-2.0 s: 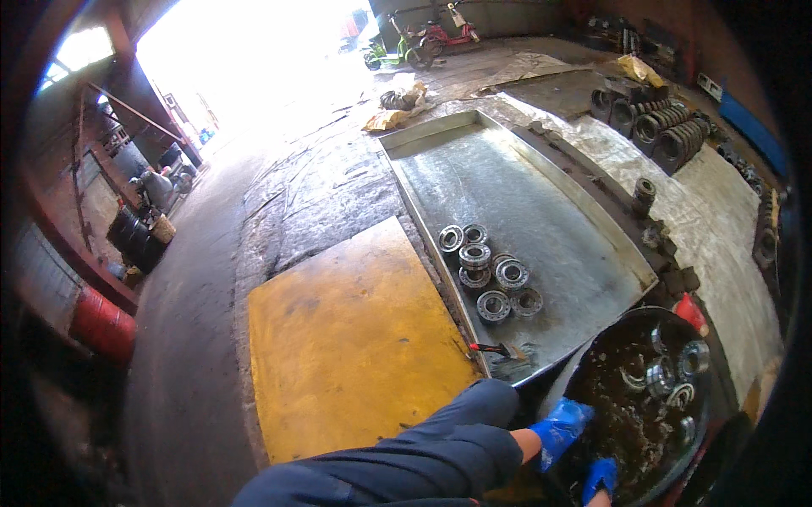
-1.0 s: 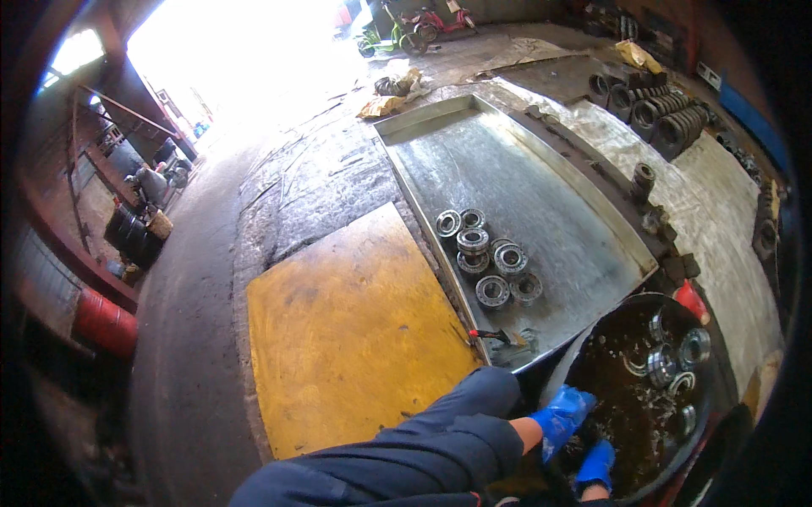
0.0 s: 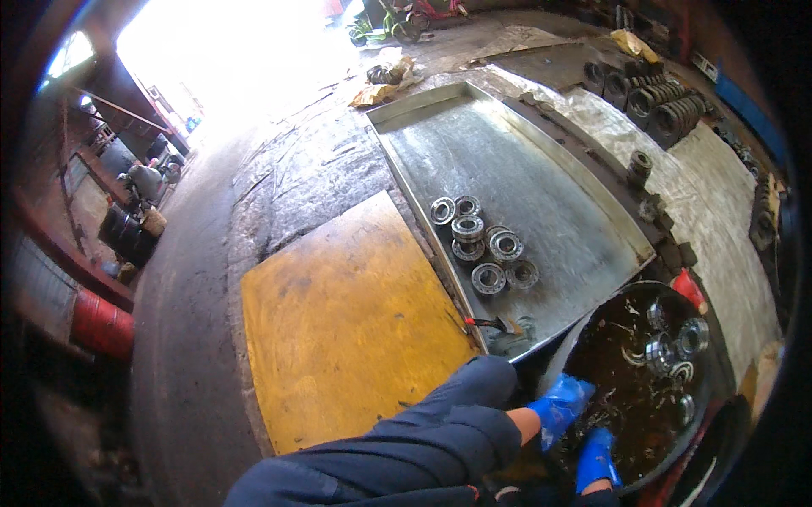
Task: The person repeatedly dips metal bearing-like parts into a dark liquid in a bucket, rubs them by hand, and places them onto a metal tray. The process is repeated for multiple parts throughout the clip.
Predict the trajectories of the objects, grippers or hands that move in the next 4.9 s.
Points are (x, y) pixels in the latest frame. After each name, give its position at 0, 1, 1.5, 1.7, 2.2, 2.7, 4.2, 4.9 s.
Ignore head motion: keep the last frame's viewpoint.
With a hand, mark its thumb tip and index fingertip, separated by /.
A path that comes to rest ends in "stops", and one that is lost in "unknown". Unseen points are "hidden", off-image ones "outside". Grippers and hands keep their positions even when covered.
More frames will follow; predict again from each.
right hand: (592, 432)/(595, 436) (589, 430)/(594, 433) (588, 433)/(593, 436) (588, 432)/(593, 435) (590, 436)/(596, 438) (586, 430)/(592, 433) (581, 438)/(583, 440) (572, 439)/(576, 435)

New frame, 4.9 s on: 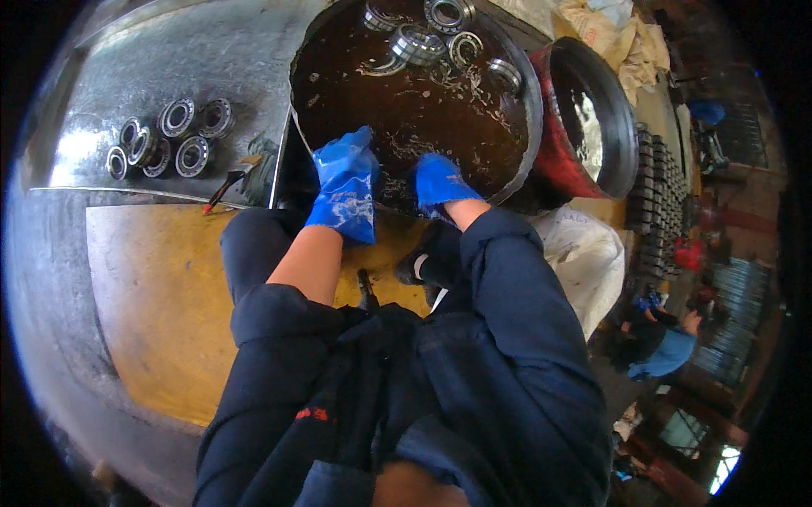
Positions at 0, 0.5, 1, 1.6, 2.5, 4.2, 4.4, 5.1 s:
large steel roller bearing: hidden hidden hidden hidden hidden (465, 114) (457, 120) (445, 131)
left hand: (367, 148)/(365, 133) (370, 145)/(371, 134) (369, 147)/(371, 133) (364, 147)/(363, 133) (370, 147)/(369, 134) (414, 104)/(411, 100) (437, 117)/(439, 112) (399, 84)/(404, 78)
right hand: (414, 183)/(415, 176) (411, 178)/(417, 171) (407, 187)/(414, 172) (407, 183)/(411, 175) (395, 174)/(397, 164) (488, 122)/(483, 108) (477, 128)/(472, 115) (473, 137)/(464, 124)

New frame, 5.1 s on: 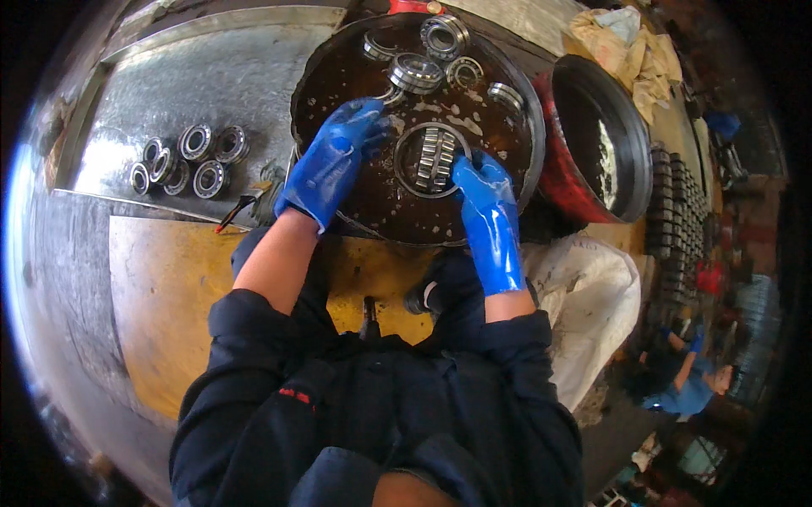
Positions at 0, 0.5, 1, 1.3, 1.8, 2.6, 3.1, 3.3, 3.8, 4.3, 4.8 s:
large steel roller bearing: (433, 160) (410, 160) (401, 159) (396, 159) (380, 154) (419, 177) (413, 175) (412, 179) (418, 175) (415, 176) (422, 172)
left hand: (384, 116)/(392, 109) (385, 109)/(415, 124) (376, 121)/(394, 126) (358, 123)/(379, 127) (354, 124)/(375, 127) (397, 136)/(416, 141) (402, 145)/(420, 148) (398, 165)/(406, 150) (399, 161)/(404, 144) (398, 160)/(410, 151) (400, 157)/(406, 137)
right hand: (459, 165)/(452, 152) (464, 145)/(443, 142) (459, 168)/(456, 149) (474, 172)/(455, 153) (441, 146)/(432, 147) (497, 190)/(477, 172) (449, 151)/(437, 151) (443, 155)/(433, 155) (450, 149)/(436, 151) (452, 145)/(436, 152) (457, 145)/(452, 153)

